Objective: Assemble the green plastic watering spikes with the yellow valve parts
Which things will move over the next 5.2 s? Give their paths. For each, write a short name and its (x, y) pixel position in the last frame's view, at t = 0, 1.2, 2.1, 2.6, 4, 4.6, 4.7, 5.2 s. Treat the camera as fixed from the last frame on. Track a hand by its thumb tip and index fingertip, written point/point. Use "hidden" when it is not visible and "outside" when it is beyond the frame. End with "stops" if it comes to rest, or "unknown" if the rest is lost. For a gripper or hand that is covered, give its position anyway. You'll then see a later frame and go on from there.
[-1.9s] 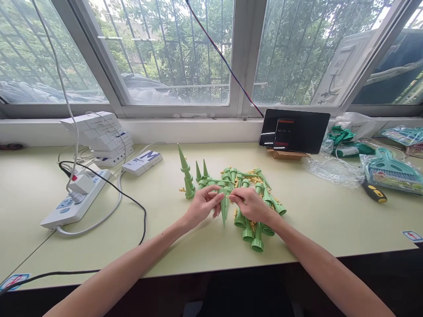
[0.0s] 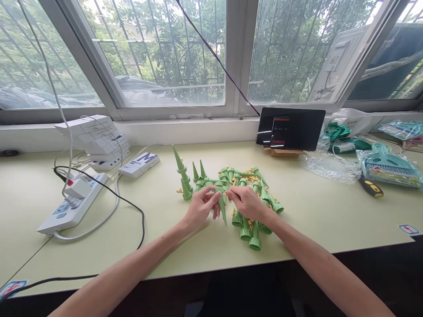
green plastic watering spike: (222, 204) (223, 205) (223, 205) (223, 205) (222, 206) (219, 208) (218, 208) (216, 211)
yellow T-shaped valve: (226, 194) (226, 195) (227, 196) (227, 196) (227, 196) (225, 202) (225, 203) (226, 208)
left hand: (222, 194)/(221, 193) (221, 195)/(222, 192) (221, 194)/(220, 196) (222, 196)/(223, 195) (222, 195)/(222, 193) (225, 195)/(227, 199) (225, 196)/(228, 200) (226, 197)/(227, 205)
right hand: (228, 192)/(234, 203) (229, 193)/(234, 203) (229, 194)/(235, 203) (229, 195)/(236, 204) (229, 195)/(236, 205) (225, 197)/(240, 206) (224, 198)/(239, 207) (223, 201)/(239, 207)

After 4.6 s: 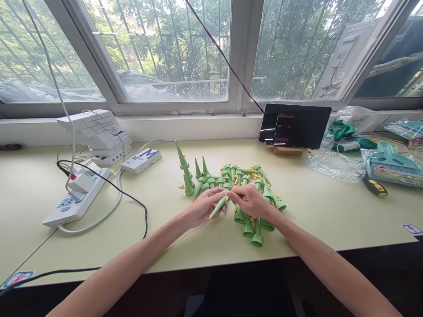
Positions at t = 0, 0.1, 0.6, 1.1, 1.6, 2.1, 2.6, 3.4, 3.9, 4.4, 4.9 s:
green plastic watering spike: (221, 204) (220, 204) (218, 207) (221, 215) stops
yellow T-shaped valve: (227, 198) (227, 199) (228, 205) (229, 210) stops
left hand: (227, 191)/(229, 195) (227, 192)/(230, 197) (228, 194)/(229, 202) (227, 204)/(224, 205) (226, 205)/(220, 208) (226, 206)/(218, 209) (219, 187)/(209, 199) (216, 186)/(208, 197) (217, 187)/(209, 198) (218, 188)/(213, 197) (226, 205)/(218, 204)
right hand: (227, 193)/(242, 203) (226, 195)/(242, 204) (225, 198)/(242, 204) (232, 186)/(248, 195) (232, 187)/(248, 195) (232, 188)/(248, 195) (233, 187)/(248, 195) (232, 187)/(247, 196) (232, 188)/(245, 196) (234, 187)/(235, 192) (242, 176)/(238, 168)

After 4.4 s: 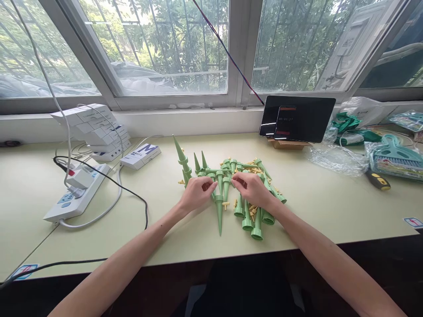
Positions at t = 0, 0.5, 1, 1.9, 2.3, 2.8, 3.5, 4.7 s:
small yellow valve cap: hidden hidden hidden hidden hidden hidden (236, 170) (219, 183)
left hand: (217, 183)/(212, 192) (225, 199)/(218, 198) (223, 204)/(217, 201) (223, 203)/(217, 203) (223, 202)/(216, 203) (223, 203)/(216, 204) (223, 203)/(217, 204) (218, 184)/(219, 189)
right hand: (233, 181)/(234, 187) (241, 171)/(237, 162) (238, 166)/(234, 165) (235, 170)/(236, 170) (235, 170)/(236, 170) (236, 169)/(237, 172) (238, 168)/(239, 173) (221, 185)/(224, 191)

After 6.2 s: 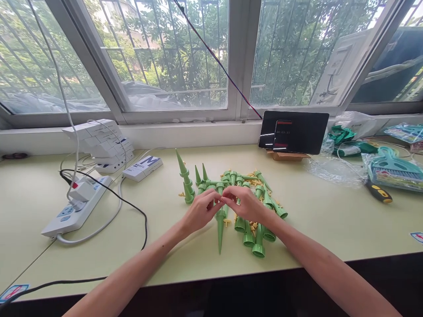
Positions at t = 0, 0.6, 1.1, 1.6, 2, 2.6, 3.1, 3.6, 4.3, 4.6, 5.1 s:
green plastic watering spike: (220, 228) (220, 228) (220, 229) (218, 216) (217, 203) (215, 204) (216, 204) stops
yellow T-shaped valve: (227, 222) (227, 222) (226, 223) (226, 211) (221, 196) (220, 194) (221, 197) stops
small yellow valve cap: (221, 197) (226, 192) (226, 192) (227, 190) (227, 187) (225, 191) (225, 192) stops
left hand: (223, 201)/(222, 205) (224, 207)/(221, 209) (226, 218)/(219, 219) (224, 205)/(219, 208) (219, 194)/(215, 196) (217, 193)/(213, 197) (219, 195)/(216, 197) (218, 194)/(215, 197) (219, 194)/(217, 196) (223, 199)/(218, 194) (223, 198)/(217, 196)
right hand: (223, 199)/(223, 203) (228, 193)/(229, 198) (229, 192)/(229, 197) (229, 191)/(230, 196) (231, 188)/(228, 191) (230, 189)/(227, 192) (229, 190)/(227, 192) (227, 192)/(225, 194) (225, 195)/(224, 195) stops

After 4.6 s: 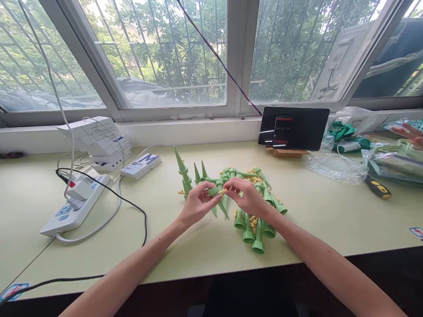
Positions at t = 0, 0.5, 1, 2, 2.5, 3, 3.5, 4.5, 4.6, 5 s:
right hand: (225, 191)/(223, 192) (225, 191)/(225, 195) (224, 192)/(226, 198) (224, 196)/(223, 195) (224, 192)/(225, 197) (224, 193)/(226, 201) (223, 194)/(225, 200) (223, 194)/(224, 196) (224, 194)/(224, 197) (225, 192)/(230, 200)

